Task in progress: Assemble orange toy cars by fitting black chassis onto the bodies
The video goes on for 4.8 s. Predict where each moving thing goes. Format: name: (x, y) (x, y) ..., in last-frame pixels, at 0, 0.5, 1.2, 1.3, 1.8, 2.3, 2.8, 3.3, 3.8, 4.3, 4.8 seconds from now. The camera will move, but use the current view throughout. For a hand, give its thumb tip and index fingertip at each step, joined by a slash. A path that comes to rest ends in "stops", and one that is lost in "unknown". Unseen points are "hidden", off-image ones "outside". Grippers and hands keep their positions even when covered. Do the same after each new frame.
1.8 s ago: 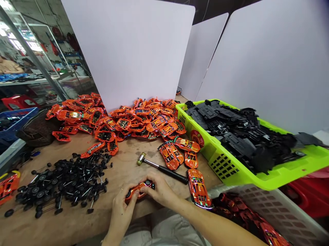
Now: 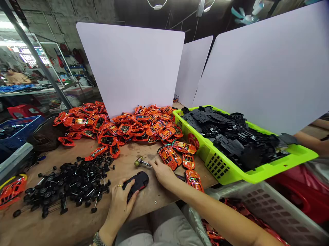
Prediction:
small hammer with black handle: (157, 169) (153, 180) (150, 176) (149, 175) (154, 168) stops
assembled orange toy car: (136, 184) (136, 183) (137, 181) (136, 182) (133, 189) (147, 177) (163, 172) (194, 198) (191, 170) (192, 161) (195, 163)
assembled orange toy car: (194, 181) (194, 181) (194, 181) (194, 181) (194, 181) (194, 181) (194, 181) (194, 181) (184, 153) (188, 148) (188, 148)
assembled orange toy car: (169, 157) (169, 157) (169, 157) (169, 157) (169, 157) (169, 157) (169, 157) (170, 154) (170, 158) (176, 160) (178, 161)
left hand: (135, 191)/(135, 181) (136, 190)/(136, 181) (137, 189)/(136, 181) (135, 188)/(135, 180) (123, 180)/(130, 185) (147, 183)/(143, 175) (163, 178)/(162, 172) (172, 154)/(163, 149) (169, 153)/(165, 150) (184, 163)/(176, 154) (170, 150)/(164, 147)
right hand: (156, 169)/(149, 163) (156, 184)/(147, 173) (155, 177)/(148, 165) (152, 177)/(144, 166) (135, 191)/(132, 172) (160, 174)/(150, 171) (179, 168)/(165, 163) (198, 187)/(194, 181) (190, 167)/(191, 155) (190, 165)/(189, 152) (189, 161)/(190, 148)

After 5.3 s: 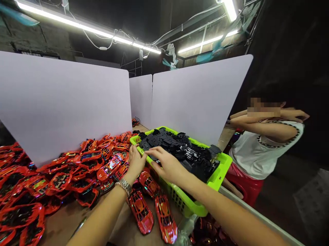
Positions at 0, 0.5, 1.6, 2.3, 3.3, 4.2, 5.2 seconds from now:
bunch of black chassis plates: hidden (155, 138) (137, 139) outside hidden hidden hidden
orange car body shell: hidden hidden hidden hidden (13, 218) outside outside
left hand: (145, 152)/(140, 145) (151, 148)/(144, 138) (136, 142)/(131, 129) (50, 245)/(40, 241) outside outside outside
right hand: (153, 163)/(143, 153) (161, 143)/(153, 134) (148, 140)/(135, 131) (81, 220)/(64, 207) (17, 237)/(12, 224) outside outside

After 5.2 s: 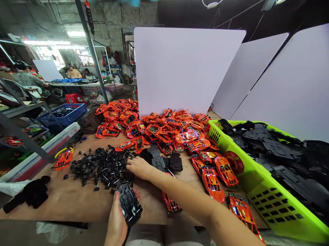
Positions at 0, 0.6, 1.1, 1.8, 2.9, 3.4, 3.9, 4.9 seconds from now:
black car chassis: (129, 202) (126, 194) (124, 193) (157, 194) (147, 193) (157, 187) (162, 185) (176, 203)
orange car body shell: (172, 200) (172, 200) (172, 200) (172, 200) (168, 188) (166, 183) (167, 181) (175, 198)
metal axle with black wheels: hidden hidden (130, 165) (158, 178) (142, 182) hidden hidden hidden
left hand: (121, 191)/(131, 187) (117, 182)/(127, 178) (116, 180)/(125, 175) (145, 176)/(147, 171) (139, 180)/(148, 177) (147, 170)/(155, 167) (152, 165)/(161, 164) (178, 189)/(174, 185)
right hand: (129, 169)/(129, 170) (132, 169)/(130, 167) (133, 164)/(133, 164) (161, 179)/(160, 177) (168, 201)/(171, 183) (168, 195)/(166, 177) (170, 194)/(169, 176) (182, 189)/(175, 182)

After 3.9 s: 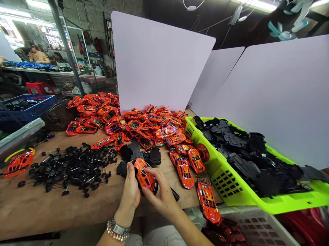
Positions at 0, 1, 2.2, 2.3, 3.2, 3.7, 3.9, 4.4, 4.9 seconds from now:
black car chassis: (139, 180) (150, 196) (162, 208) (160, 207) (145, 196) (144, 196) (143, 194) (145, 193) (146, 194)
orange car body shell: (144, 176) (150, 191) (160, 204) (159, 204) (144, 200) (143, 200) (143, 198) (145, 198) (145, 199)
left hand: (129, 162)/(140, 160) (153, 182)/(151, 179) (162, 187)/(160, 183) (163, 188)/(160, 185) (146, 200)/(144, 193) (145, 195)/(143, 198) (144, 196)/(139, 190) (145, 205)/(142, 194) (146, 200)/(145, 197)
right hand: (145, 188)/(145, 170) (156, 181)/(151, 176) (169, 184)/(160, 183) (170, 183)/(160, 181) (149, 196)/(147, 188) (146, 197)/(145, 188) (147, 194)/(146, 192) (153, 197)/(153, 180) (148, 200)/(146, 188)

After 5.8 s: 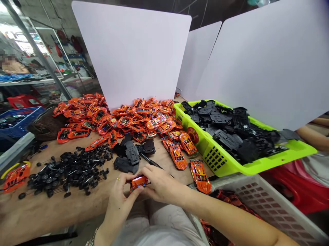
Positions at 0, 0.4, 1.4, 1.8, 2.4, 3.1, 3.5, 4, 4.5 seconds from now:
small hammer with black handle: (153, 163) (153, 163) (155, 163) (158, 168) (149, 161) (150, 161) (143, 161) (133, 165) (127, 169)
black car chassis: (139, 179) (132, 180) (144, 181) (142, 178) (144, 175) (143, 176) (144, 176) (144, 177) (141, 177)
orange car body shell: (139, 183) (133, 184) (145, 191) (144, 186) (143, 182) (142, 186) (143, 181) (147, 181) (144, 181)
left hand: (141, 185)/(136, 179) (132, 188)/(129, 184) (143, 191)/(145, 181) (142, 185)/(143, 177) (143, 179)/(143, 172) (142, 183)/(144, 173) (145, 180)/(147, 175) stops
right hand: (142, 186)/(140, 181) (133, 192)/(132, 184) (161, 172)/(154, 162) (160, 173)/(155, 165) (147, 176)/(148, 159) (147, 182)/(149, 162) (147, 177)/(144, 160) (144, 179)/(135, 165) (144, 175)/(131, 167)

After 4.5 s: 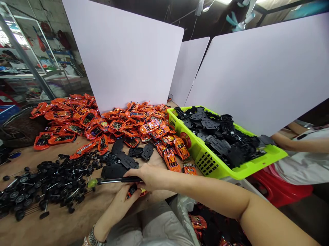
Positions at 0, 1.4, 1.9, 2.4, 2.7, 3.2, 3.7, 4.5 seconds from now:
small hammer with black handle: (121, 180) (165, 190) (173, 194) (165, 173) (163, 178) (170, 182) stops
assembled orange toy car: (190, 170) (190, 170) (190, 170) (190, 170) (190, 170) (190, 170) (190, 170) (199, 177)
black car chassis: (135, 188) (142, 183) (145, 180) (143, 182) (139, 185) (142, 179) (142, 182) hidden
orange car body shell: (138, 192) (144, 192) (145, 188) (145, 188) (139, 189) (142, 182) (143, 186) (169, 165)
left hand: (138, 189)/(140, 183) (142, 193)/(145, 185) (143, 191)/(145, 183) (140, 189)/(142, 183) (128, 183)/(135, 183) (136, 192)/(129, 178) (136, 193)/(137, 183) (168, 165)/(163, 163)
right hand: (139, 186)/(124, 177) (174, 201)/(166, 184) (181, 202)/(174, 185) (173, 189)/(165, 171) (171, 186)/(162, 174) (141, 189)/(137, 179) (148, 187)/(144, 169) (194, 182)/(201, 171)

